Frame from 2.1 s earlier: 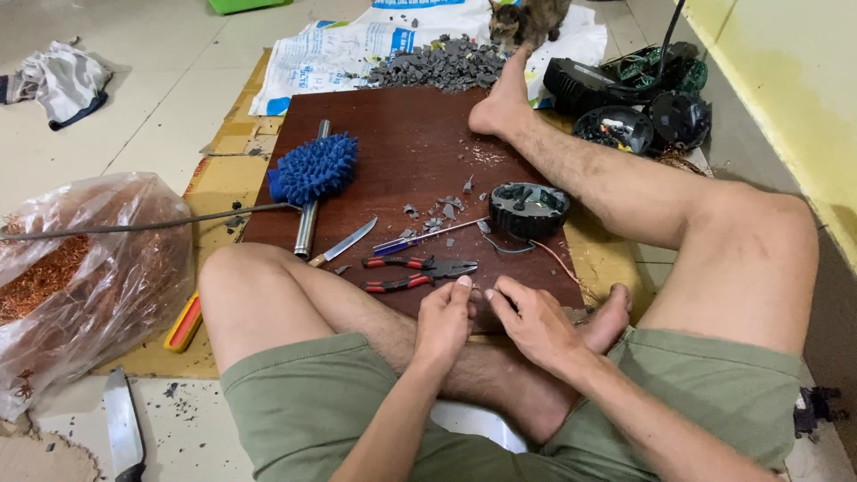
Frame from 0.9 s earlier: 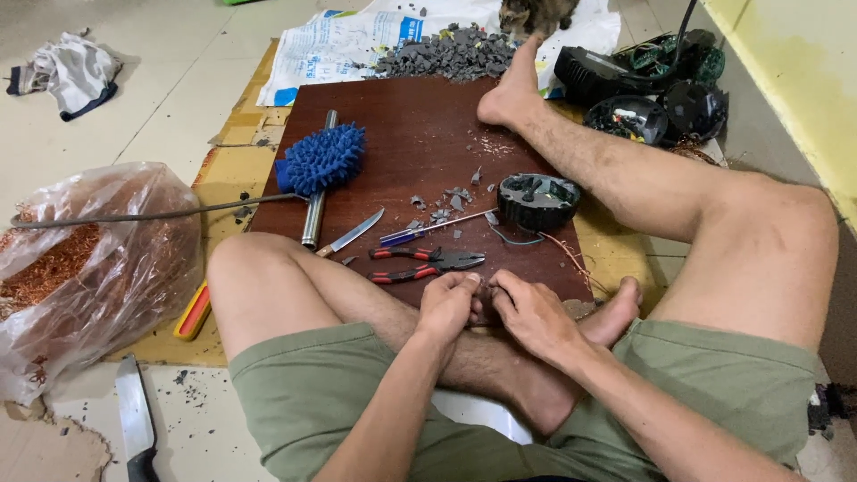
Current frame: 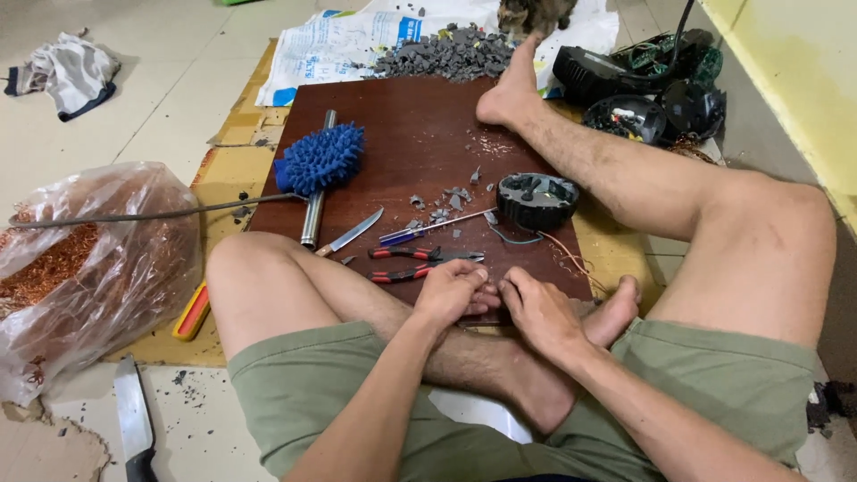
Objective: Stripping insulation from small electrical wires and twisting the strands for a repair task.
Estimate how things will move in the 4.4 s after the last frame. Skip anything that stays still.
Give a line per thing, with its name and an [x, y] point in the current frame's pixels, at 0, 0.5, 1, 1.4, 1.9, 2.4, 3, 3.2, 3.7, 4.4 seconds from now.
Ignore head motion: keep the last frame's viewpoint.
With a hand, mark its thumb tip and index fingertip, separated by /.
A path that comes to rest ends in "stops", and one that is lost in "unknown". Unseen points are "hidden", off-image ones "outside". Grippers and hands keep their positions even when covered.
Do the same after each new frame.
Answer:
bunch of thin copper wire strands: [491, 288] [494, 284] [496, 280] [498, 286] [489, 288] [519, 279] [491, 282] [493, 286] [496, 294] [495, 301]
left hand: [482, 273]/[484, 271] [486, 280]/[479, 273] [484, 273]/[486, 267] [488, 291]/[490, 285] [479, 277]/[477, 270] [471, 268]/[465, 257] [488, 285]/[485, 275] [487, 282]/[485, 282] [480, 281]/[484, 285] [488, 301]/[490, 289]
right hand: [502, 289]/[503, 296] [505, 288]/[504, 291] [513, 277]/[511, 281] [512, 274]/[512, 280] [496, 290]/[495, 307] [526, 266]/[525, 262] [497, 288]/[490, 271] [499, 298]/[488, 277] [496, 287]/[491, 298] [498, 296]/[492, 307]

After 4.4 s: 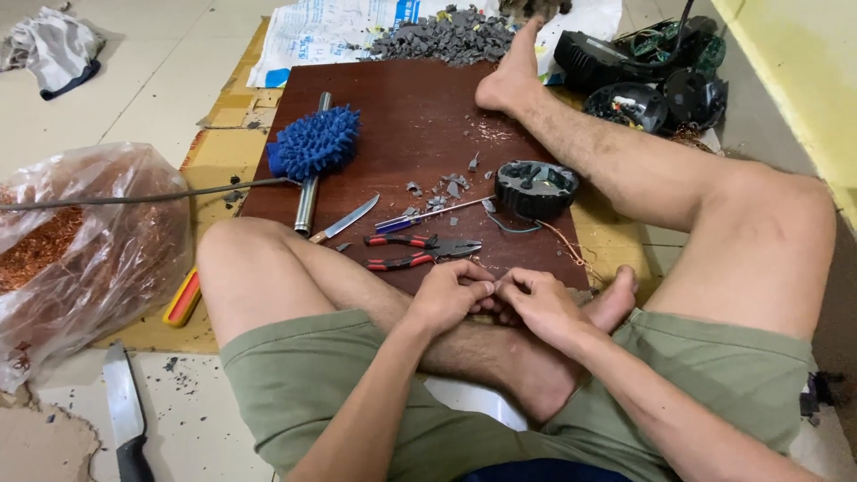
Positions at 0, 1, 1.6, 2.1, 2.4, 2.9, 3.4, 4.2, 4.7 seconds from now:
bunch of thin copper wire strands: [497, 292] [531, 277] [558, 251] [505, 279] [515, 282] [489, 271] [495, 274] [507, 286] [509, 285]
left hand: [490, 292]/[492, 280] [484, 281]/[482, 270] [471, 271]/[477, 260] [477, 271]/[478, 261] [438, 225]/[428, 230] [484, 268]/[487, 266] [491, 267]/[488, 278] [499, 275]/[496, 271] [494, 285]/[493, 277]
right hand: [500, 287]/[494, 298] [527, 251]/[526, 251] [540, 245]/[547, 236] [507, 273]/[508, 278] [515, 282]/[520, 285] [498, 279]/[497, 256] [497, 276]/[501, 267] [499, 263]/[497, 268] [502, 268]/[498, 275]

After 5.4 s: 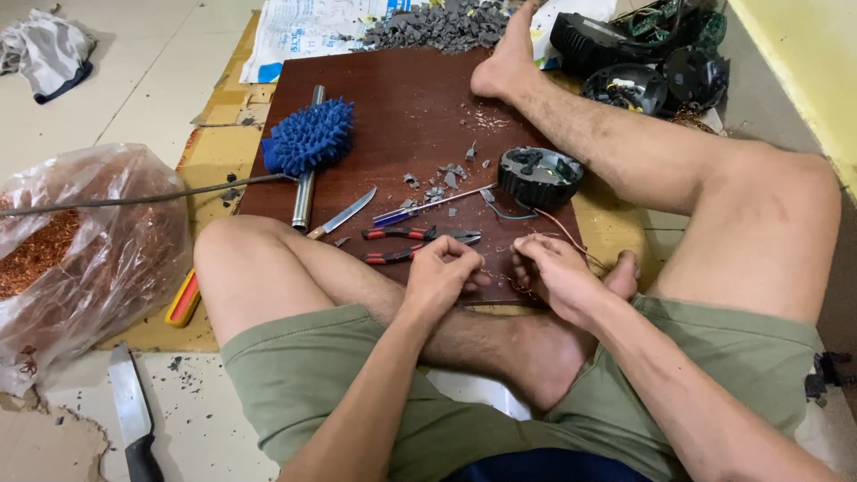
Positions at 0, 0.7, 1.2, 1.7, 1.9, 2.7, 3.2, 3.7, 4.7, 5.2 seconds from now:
bunch of thin copper wire strands: [514, 273] [516, 274] [518, 279] [531, 296] [529, 292] [536, 274] [527, 274] [524, 250] [512, 272] [528, 262]
left hand: [480, 263]/[478, 262] [495, 266]/[497, 273] [503, 280]/[506, 281] [497, 288]/[503, 285] [494, 285]/[500, 282] [487, 283]/[494, 284] [470, 260]/[476, 259] [466, 262]/[485, 267] [482, 257]/[487, 256] [525, 265]/[530, 258]
right hand: [514, 242]/[512, 249] [514, 249]/[512, 239] [524, 240]/[526, 229] [530, 296]/[526, 297] [538, 285]/[533, 290] [532, 272]/[525, 266] [528, 260]/[516, 257] [535, 222]/[526, 215] [529, 262]/[517, 254] [513, 257]/[514, 258]

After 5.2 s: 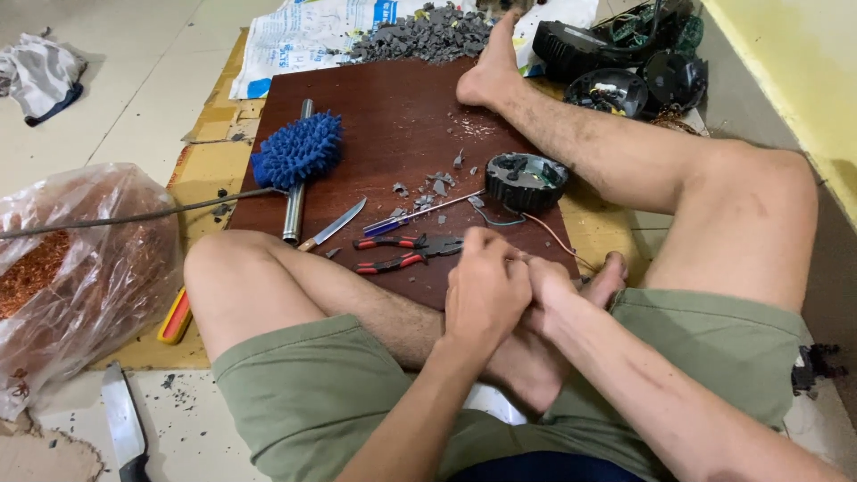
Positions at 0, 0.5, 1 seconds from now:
bunch of thin copper wire strands: [517, 264] [475, 283] [482, 285]
left hand: [513, 267]/[519, 259] [461, 242]/[494, 252] [469, 251]/[477, 267]
right hand: [503, 259]/[504, 260] [480, 251]/[468, 252] [497, 238]/[488, 244]

